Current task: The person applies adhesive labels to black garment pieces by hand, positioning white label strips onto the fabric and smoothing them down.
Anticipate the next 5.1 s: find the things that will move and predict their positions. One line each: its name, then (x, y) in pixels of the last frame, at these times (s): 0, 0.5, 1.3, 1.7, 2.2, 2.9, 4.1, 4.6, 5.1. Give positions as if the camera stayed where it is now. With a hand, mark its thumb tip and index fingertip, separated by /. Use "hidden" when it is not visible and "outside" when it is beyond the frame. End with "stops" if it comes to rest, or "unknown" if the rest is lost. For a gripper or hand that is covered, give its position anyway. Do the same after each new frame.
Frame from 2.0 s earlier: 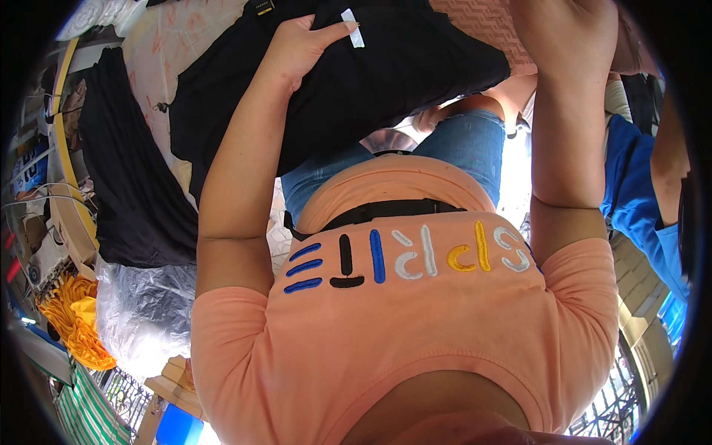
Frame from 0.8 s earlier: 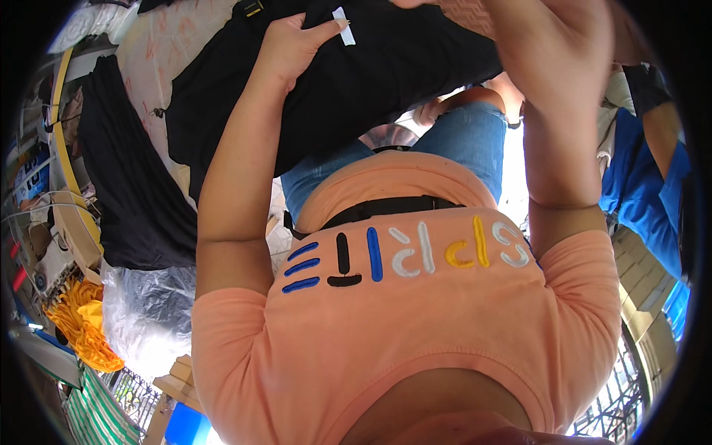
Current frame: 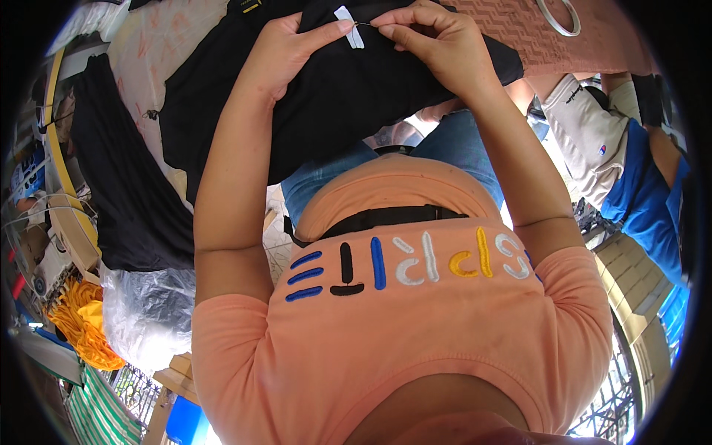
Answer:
black shirt with white label strip: (332, 82) (333, 80) (336, 81) (333, 74) (327, 81) (335, 82) (332, 86) (318, 64) (301, 77)
sewing needle with thread: (364, 23) (365, 23) (368, 21) (375, 18) hidden hidden hidden hidden (464, 18)
left hand: (341, 28)/(342, 26) (335, 32)/(332, 29) (351, 21)/(350, 20) (356, 14)/(344, 3) (348, 22)/outside (366, 32)/(356, 17) (358, 30)/(346, 21) outside outside
right hand: (388, 31)/(377, 23) (391, 32)/(380, 23) (392, 28)/(383, 21) outside (367, 5)/(377, 14) outside (379, 48)/(346, 2) outside (440, 37)/(430, 7)

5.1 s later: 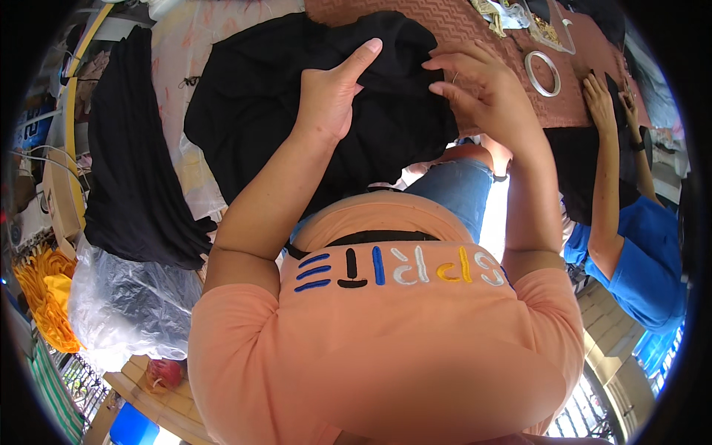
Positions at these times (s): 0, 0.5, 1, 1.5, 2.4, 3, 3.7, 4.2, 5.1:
sewing needle with thread: (454, 78) (413, 56) hidden hidden (441, 82) (411, 66) stops
left hand: (376, 42)/(377, 49) (389, 40)/(388, 51) (375, 37)/(360, 66) (383, 53)/(380, 48) (394, 41)/(385, 74) (395, 58)/(393, 76) (397, 61)/(395, 78) (398, 60)/(395, 81) (401, 66)/(399, 75)
right hand: (434, 91)/(430, 67) (415, 64)/(419, 50) (526, 46)/(529, 39) (608, 56)/(601, 51) (460, 68)/(456, 55) (412, 88)/(408, 71) (414, 90)/(407, 73) (414, 90)/(407, 74) (416, 87)/(415, 75)

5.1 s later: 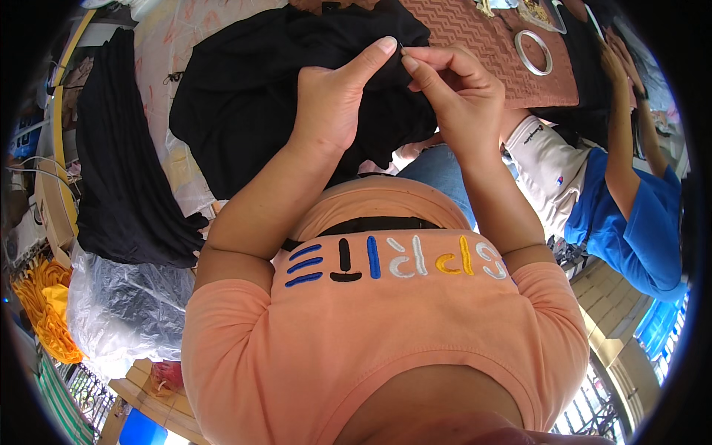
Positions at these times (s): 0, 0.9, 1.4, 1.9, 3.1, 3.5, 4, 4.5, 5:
sewing needle with thread: (402, 49) (399, 54) (399, 52) (399, 44) (407, 50) (391, 32) (376, 24) (400, 19) (419, 31)
left hand: (388, 45)/(387, 54) (386, 55)/(384, 57) (381, 53)/(379, 58) (388, 53)/(388, 56) (410, 46)/(393, 67) (388, 32)/(372, 58) (372, 13)/(376, 12) (388, 32)/(394, 31) (412, 49)/(403, 49)
right hand: (404, 65)/(403, 53) (399, 65)/(398, 59) (405, 68)/(402, 66) (406, 64)/(402, 58) (434, 36)/(441, 28) (424, 45)/(424, 37) (421, 150)/(418, 124) (397, 52)/(416, 22) (434, 20)/(428, 13)

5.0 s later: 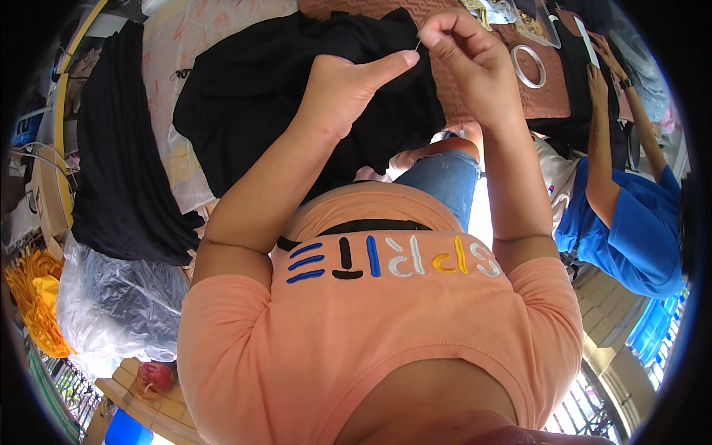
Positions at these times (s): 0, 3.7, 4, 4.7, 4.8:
black shirt with white label strip: hidden hidden outside (320, 95) (319, 88)

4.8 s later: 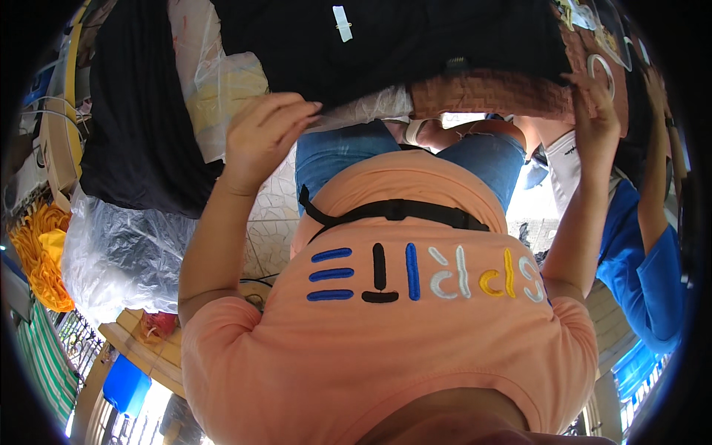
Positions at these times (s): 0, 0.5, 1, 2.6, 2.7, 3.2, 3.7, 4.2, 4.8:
black shirt with white label strip: (389, 40) (383, 40) (379, 38) (368, 28) (368, 28) (385, 22) hidden hidden (400, 1)
left hand: (312, 123)/(316, 110) (397, 85)/(392, 66) (350, 18)/(359, 26) (369, 43)/(364, 40) (369, 43)/(365, 40) (398, 16)/(396, 11) (334, 27)/(324, 21) (364, 21)/outside outside
right hand: (573, 91)/(570, 76) (541, 25)/(532, 3) (419, 45)/(406, 26) (543, 21)/(533, 18) (543, 20)/(533, 18) (422, 30)/(414, 24) unknown

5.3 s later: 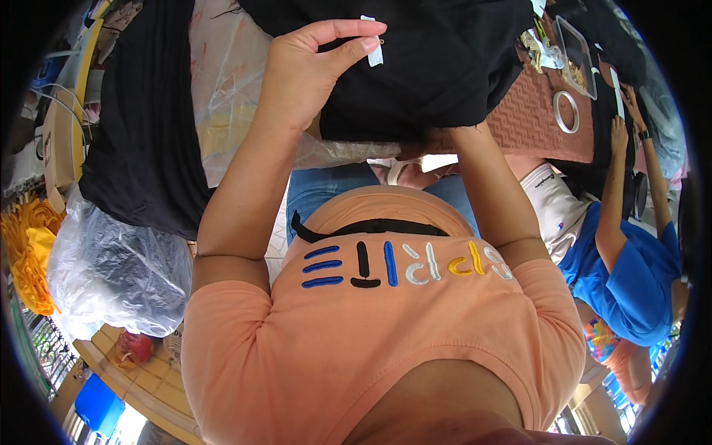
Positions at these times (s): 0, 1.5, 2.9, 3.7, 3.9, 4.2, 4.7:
black shirt with white label strip: (398, 61) (395, 61) (384, 74) (389, 74) (392, 74) (388, 76) (386, 84)
left hand: (374, 46)/(375, 29) (371, 51)/(370, 35) (381, 71)/(380, 56) (370, 67)/(371, 57) (369, 64)/(369, 53) (369, 63)/(370, 53) (367, 68)/(369, 62)

